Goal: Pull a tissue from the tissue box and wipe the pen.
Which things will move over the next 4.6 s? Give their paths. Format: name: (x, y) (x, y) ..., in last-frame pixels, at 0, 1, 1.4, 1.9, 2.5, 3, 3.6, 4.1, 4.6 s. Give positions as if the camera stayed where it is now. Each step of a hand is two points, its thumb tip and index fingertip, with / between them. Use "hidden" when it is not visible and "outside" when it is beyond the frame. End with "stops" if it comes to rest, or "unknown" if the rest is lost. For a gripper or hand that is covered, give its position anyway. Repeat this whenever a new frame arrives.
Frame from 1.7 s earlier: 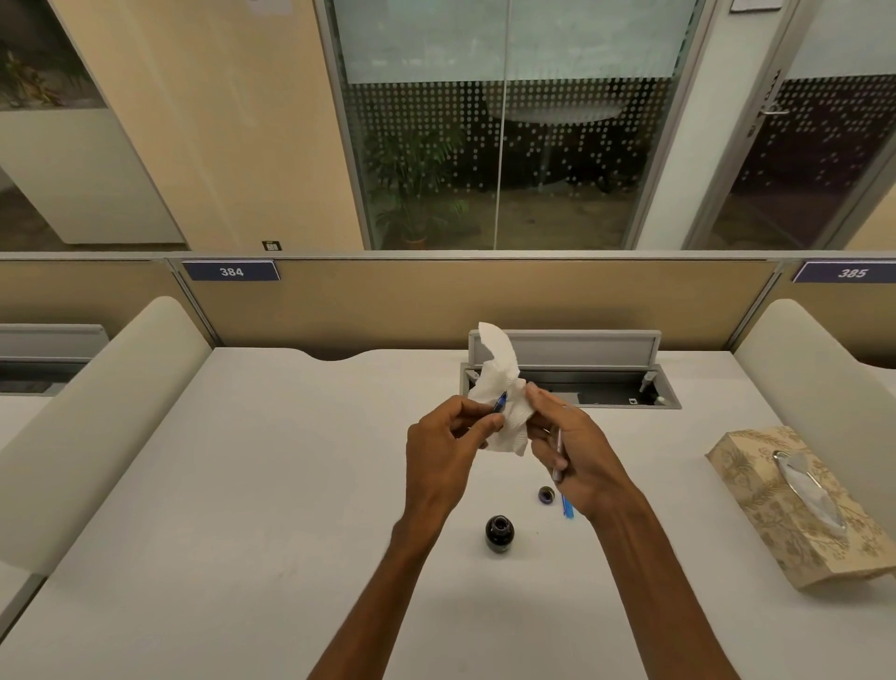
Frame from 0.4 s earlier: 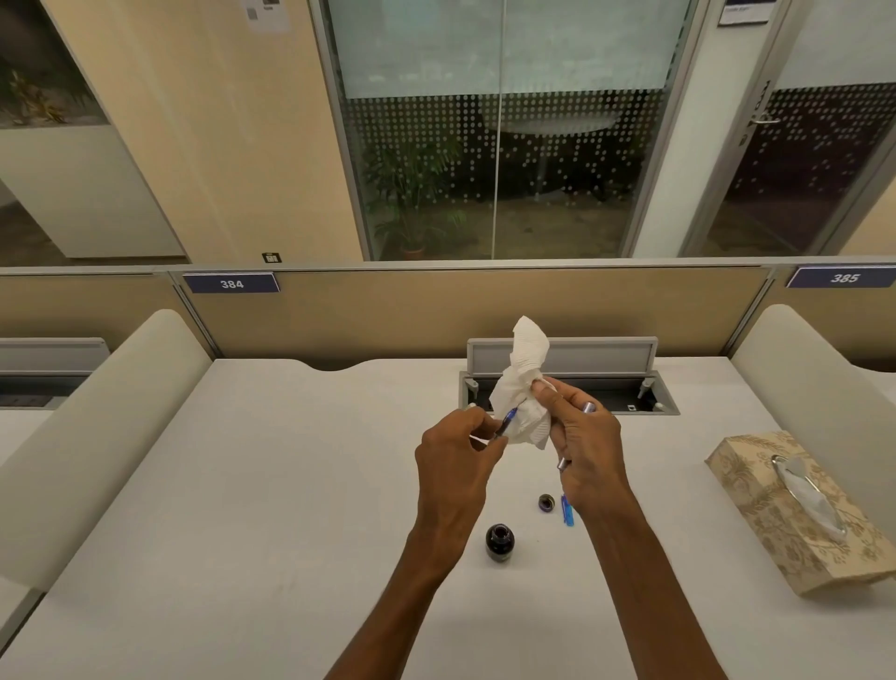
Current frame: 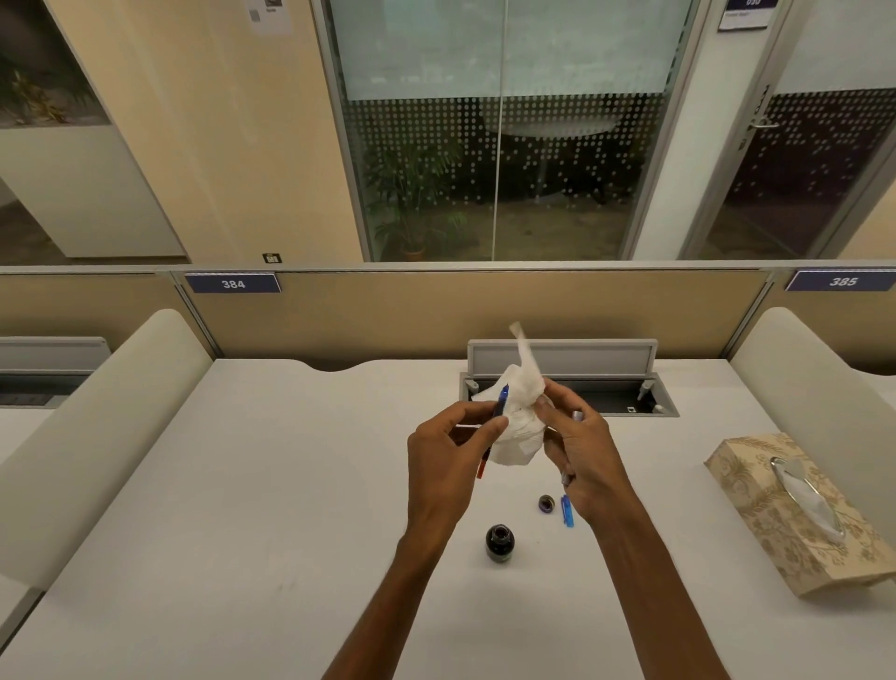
white tissue: (518, 404) (518, 409) (525, 388) (517, 385) (521, 386) (531, 382) (525, 380) stops
blue pen nib section with red-ended ink converter: (493, 430) (502, 423) (510, 414) (498, 440) (507, 415) (497, 412) (509, 418) (510, 435) (522, 418)
left hand: (502, 420)/(491, 402) (508, 435)/(495, 426) (513, 424)/(505, 404) (505, 421)/(507, 414) (514, 418)/(501, 414) (504, 421)/(490, 411) (514, 431)/(500, 416) (514, 417)/(516, 413) (525, 428)/(514, 411)
right hand: (538, 400)/(537, 383) (530, 404)/(541, 383) (542, 394)/(550, 377) (547, 386)/(536, 371) (541, 394)/(547, 380) (550, 391)/(559, 375) (547, 391)/(550, 376) (548, 389)/(548, 373) (553, 393)/(556, 378)

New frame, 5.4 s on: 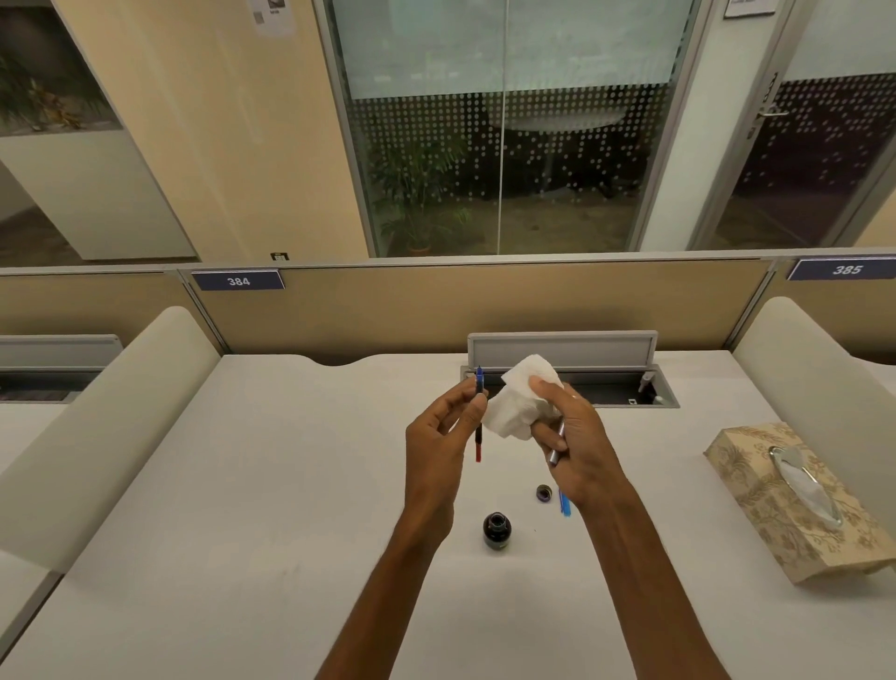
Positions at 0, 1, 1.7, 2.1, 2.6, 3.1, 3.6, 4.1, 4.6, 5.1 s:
white tissue: (521, 398) (513, 389) (514, 383) (546, 380) (516, 430) (520, 438) (517, 428) (519, 430) (515, 423) (509, 464)
blue pen nib section with red-ended ink converter: (479, 415) (522, 452) (513, 451) (485, 427) (483, 399) (452, 385) (426, 375) (435, 377) (452, 378) (454, 371)
translucent blue-silver pen barrel: (561, 432) (540, 422) (518, 402) (504, 390) (495, 369) (494, 375) (491, 405) (488, 408) (480, 398) (474, 401)
left hand: (479, 400)/(473, 384) (523, 440)/(527, 430) (515, 438)/(519, 425) (481, 415)/(491, 407) (473, 386)/(488, 379) (444, 373)/(454, 370) (412, 373)/(416, 366) (424, 373)/(425, 364) (455, 384)/(464, 378) (454, 377)/(471, 378)
right hand: (540, 381)/(531, 384) (541, 377)/(548, 360) (548, 360)/(545, 345) (572, 351)/(556, 348) (503, 359)/(486, 359) (489, 381)/(490, 370) (495, 412)/(495, 400) (496, 415)/(496, 401) (492, 409)/(494, 398) (490, 404)/(476, 415)

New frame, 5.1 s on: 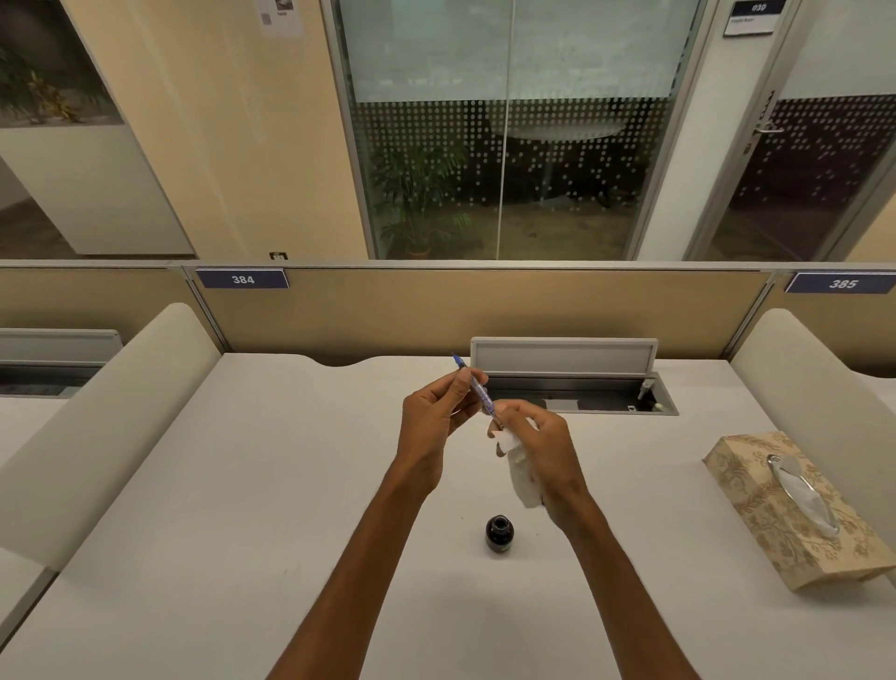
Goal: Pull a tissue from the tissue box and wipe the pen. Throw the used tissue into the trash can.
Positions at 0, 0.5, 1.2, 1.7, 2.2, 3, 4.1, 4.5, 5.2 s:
white tissue: (519, 465) (515, 433) (513, 430) (510, 432) (509, 443) (514, 426) (535, 462) (546, 479) hidden
blue pen nib section with red-ended ink converter: (466, 373) (464, 378) (468, 380) (474, 377) (474, 378) (474, 378) (493, 392) (516, 404) (529, 518)
translucent blue-silver pen barrel: (486, 402) (481, 416) (484, 416) (487, 412) (486, 409) (489, 410) (505, 438) (514, 446) (537, 557)
left hand: (466, 378)/(482, 379) (463, 383)/(476, 386) (468, 383)/(480, 386) (476, 381)/(487, 386) (476, 379)/(487, 385) (476, 380)/(487, 384) (491, 392)/(504, 396) (489, 403)/(499, 404) (475, 477)/(488, 490)
right hand: (501, 406)/(488, 416) (480, 429)/(495, 420) (482, 420)/(497, 410) (487, 411)/(493, 409) (486, 407)/(494, 402) (483, 410)/(498, 397) (503, 416)/(507, 417) (516, 423)/(514, 426) (530, 536)/(539, 540)

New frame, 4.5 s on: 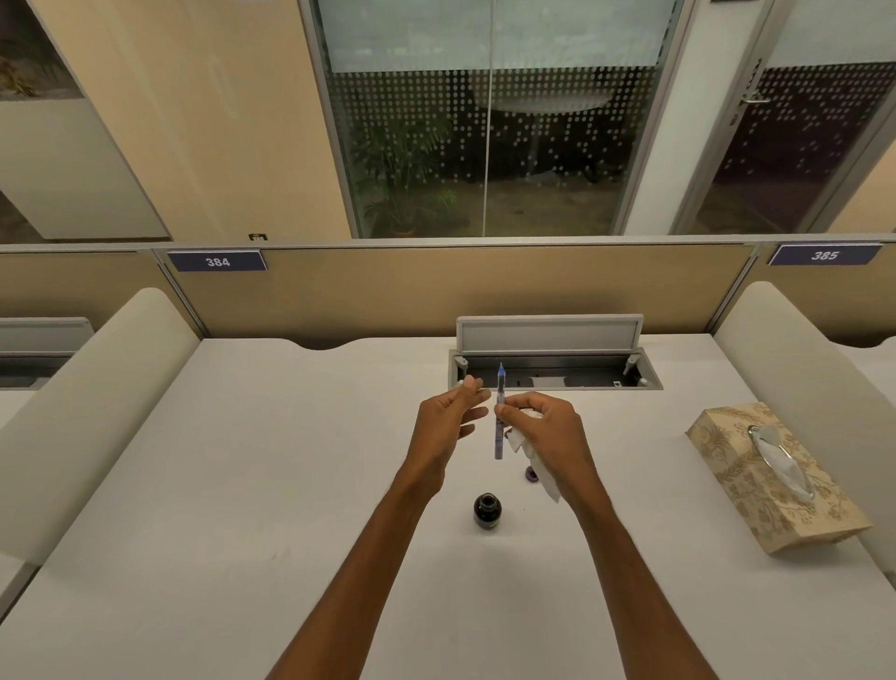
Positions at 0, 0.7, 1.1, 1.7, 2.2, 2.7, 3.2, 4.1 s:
white tissue: (532, 457) hidden hidden (483, 443) (376, 440) (290, 486) (161, 670) outside
blue pen nib section with red-ended ink converter: (501, 383) (516, 494) (515, 500) (514, 501) (513, 502) (513, 502) (513, 502) hidden
translucent blue-silver pen barrel: (500, 425) (525, 532) (523, 537) (523, 533) (524, 531) (524, 531) (524, 531) hidden
left hand: (473, 383)/(484, 383) (462, 457)/(475, 470) (462, 455)/(485, 470) (479, 455)/(477, 444) (374, 440)/(372, 435) (269, 497)/(274, 483) (149, 677)/(148, 654) outside
right hand: (501, 402)/(500, 406) (517, 512)/(526, 516) (513, 506)/(528, 515) (498, 416)/(482, 410) (385, 428)/(383, 423) (284, 480)/(290, 465) (162, 650)/(149, 646) outside

